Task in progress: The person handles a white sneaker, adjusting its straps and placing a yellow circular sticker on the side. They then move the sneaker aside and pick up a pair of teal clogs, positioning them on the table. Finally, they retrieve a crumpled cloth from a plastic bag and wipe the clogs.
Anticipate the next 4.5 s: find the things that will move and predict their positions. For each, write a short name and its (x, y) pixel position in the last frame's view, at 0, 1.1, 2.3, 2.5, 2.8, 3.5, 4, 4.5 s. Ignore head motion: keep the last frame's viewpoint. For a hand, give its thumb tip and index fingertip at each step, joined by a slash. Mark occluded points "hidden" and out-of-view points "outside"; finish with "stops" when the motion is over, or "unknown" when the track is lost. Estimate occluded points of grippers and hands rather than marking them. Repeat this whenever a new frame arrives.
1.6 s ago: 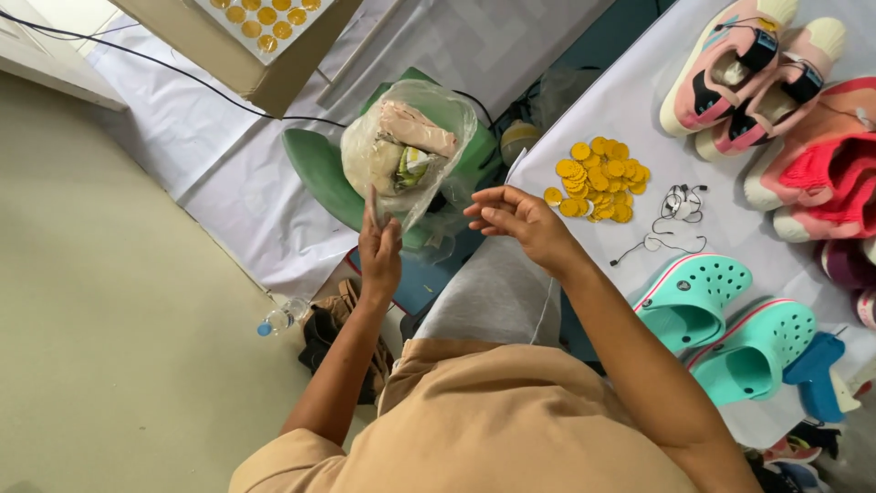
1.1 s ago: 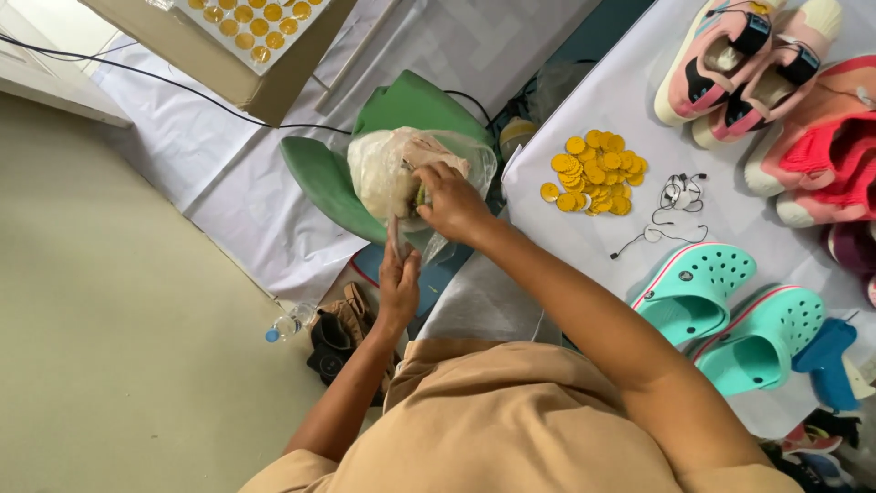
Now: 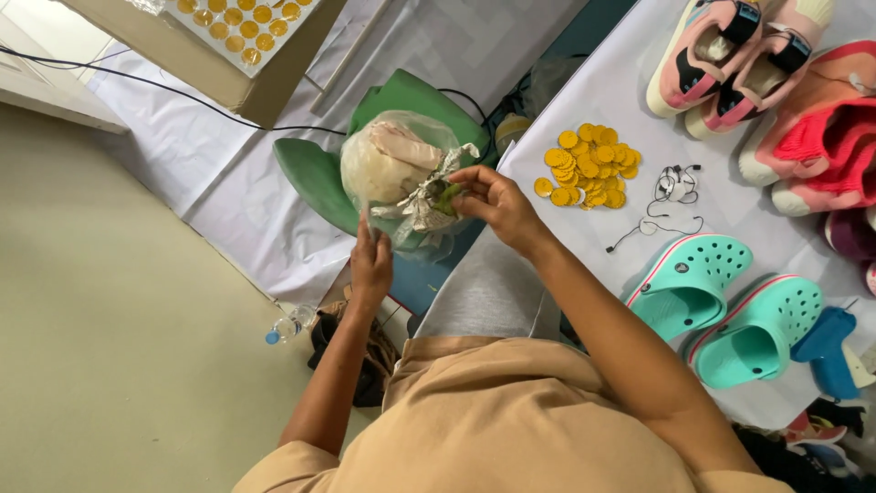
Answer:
crumpled newspaper wad: (433, 200) (504, 245) (511, 258) (511, 260) (514, 261) (607, 263) (681, 365) (663, 394)
clear plastic bag of paper stuffing: (398, 167) (367, 123) (358, 128) (367, 124) stops
left hand: (385, 235)/(367, 202) (328, 175)/(316, 164) (323, 161)/(301, 153) (325, 152)/(301, 140) (482, 222)/(479, 195) (592, 265)/(604, 237) (664, 363)/(671, 329) (678, 403)/(686, 347)
right hand: (450, 203)/(448, 176) (532, 241)/(527, 227) (535, 253)/(530, 242) (537, 254)/(532, 243) (541, 256)/(537, 244) (649, 294)/(653, 266) (709, 390)/(711, 341) (664, 392)/(656, 383)

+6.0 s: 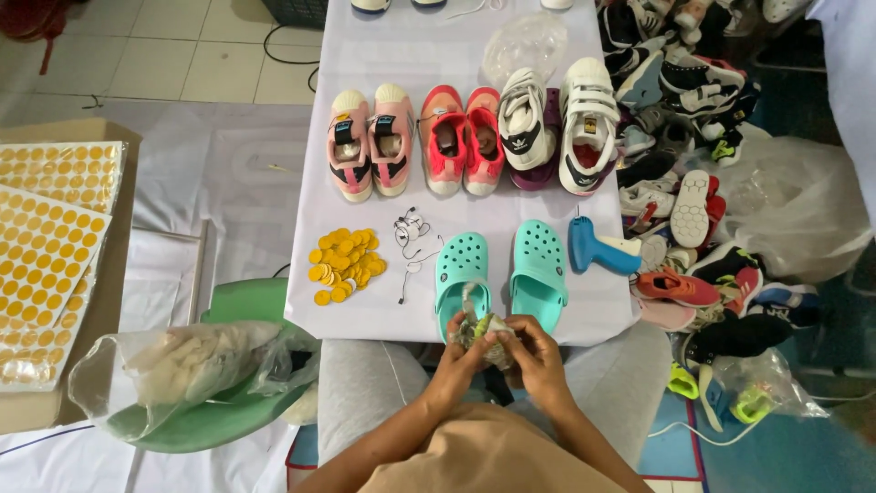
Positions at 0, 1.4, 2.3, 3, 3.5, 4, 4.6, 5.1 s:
crumpled newspaper wad: (485, 338) (519, 279) (473, 287) (476, 308) (479, 316) (473, 307) (487, 282) (477, 278)
left hand: (486, 339)/(468, 310) (514, 302)/(502, 264) (452, 261)/(453, 280) (466, 271)/(469, 259) (474, 277)/(478, 298) (464, 267)/(480, 259) (471, 259)/(472, 259) (481, 252)/(493, 253)
right hand: (504, 337)/(501, 328) (538, 250)/(539, 261) (598, 264)/(607, 244) (498, 298)/(493, 291) (501, 302)/(500, 284) (485, 300)/(482, 287) (491, 287)/(489, 284) (494, 290)/(487, 278)

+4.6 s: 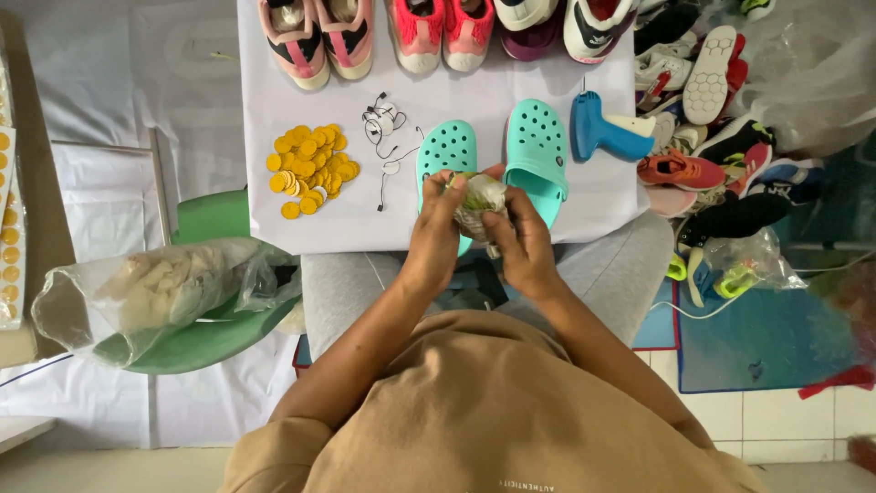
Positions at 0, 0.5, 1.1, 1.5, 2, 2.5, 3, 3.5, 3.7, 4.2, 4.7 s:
crumpled newspaper wad: (479, 203) (467, 199) (433, 181) (476, 202) (442, 197) (400, 159) (420, 174) (468, 206) (468, 206) (450, 182) (467, 192)
left hand: (458, 175)/(460, 173) (471, 167)/(486, 167) (385, 149)/(426, 144) (446, 179)/(487, 168) (376, 150)/(429, 148) (332, 135)/(385, 131) (347, 143)/(415, 123) (419, 173)/(455, 159) (419, 173)/(441, 147) (413, 162)/(445, 154) (438, 167)/(441, 162)
right hand: (484, 209)/(481, 204) (487, 210)/(479, 195) (487, 227)/(473, 210) (458, 242)/(454, 233) (477, 259)/(506, 279) (510, 220)/(501, 214) (555, 200)/(550, 192) (495, 224)/(492, 214) (490, 227)/(491, 222) (498, 221)/(490, 213) (476, 228)/(484, 219)

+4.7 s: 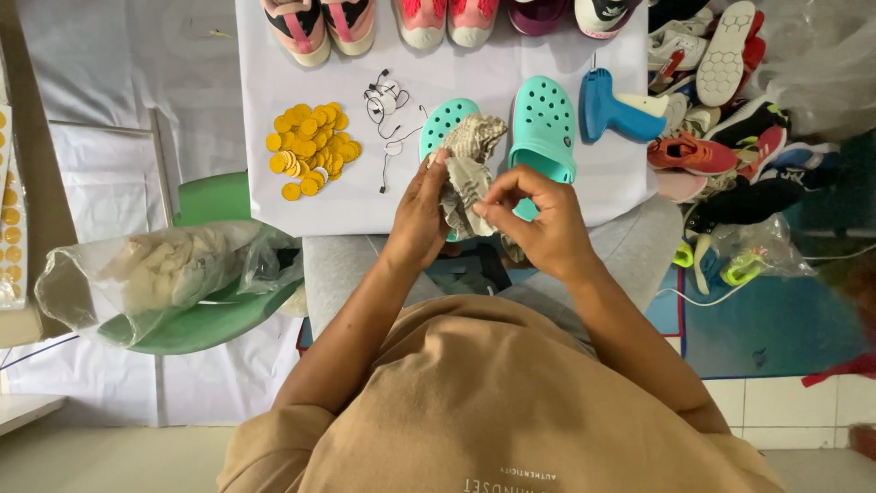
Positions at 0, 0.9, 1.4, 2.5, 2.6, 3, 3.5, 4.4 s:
crumpled newspaper wad: (468, 175) (462, 170) (494, 177) (497, 212) (501, 217) (511, 237) (475, 179) (472, 171)
left hand: (438, 150)/(442, 144) (459, 182)/(449, 127) (469, 200)/(465, 160) (488, 221)/(502, 199) (498, 236)/(506, 212) (514, 260)/(517, 243) (493, 190)/(465, 163) (498, 196)/(459, 163)
right hand: (477, 213)/(486, 204) (520, 183)/(510, 152) (491, 199)/(492, 177) (529, 160)/(531, 161) (528, 164)/(531, 160) (506, 169)/(507, 160) (514, 190)/(506, 167) (500, 183)/(506, 178)

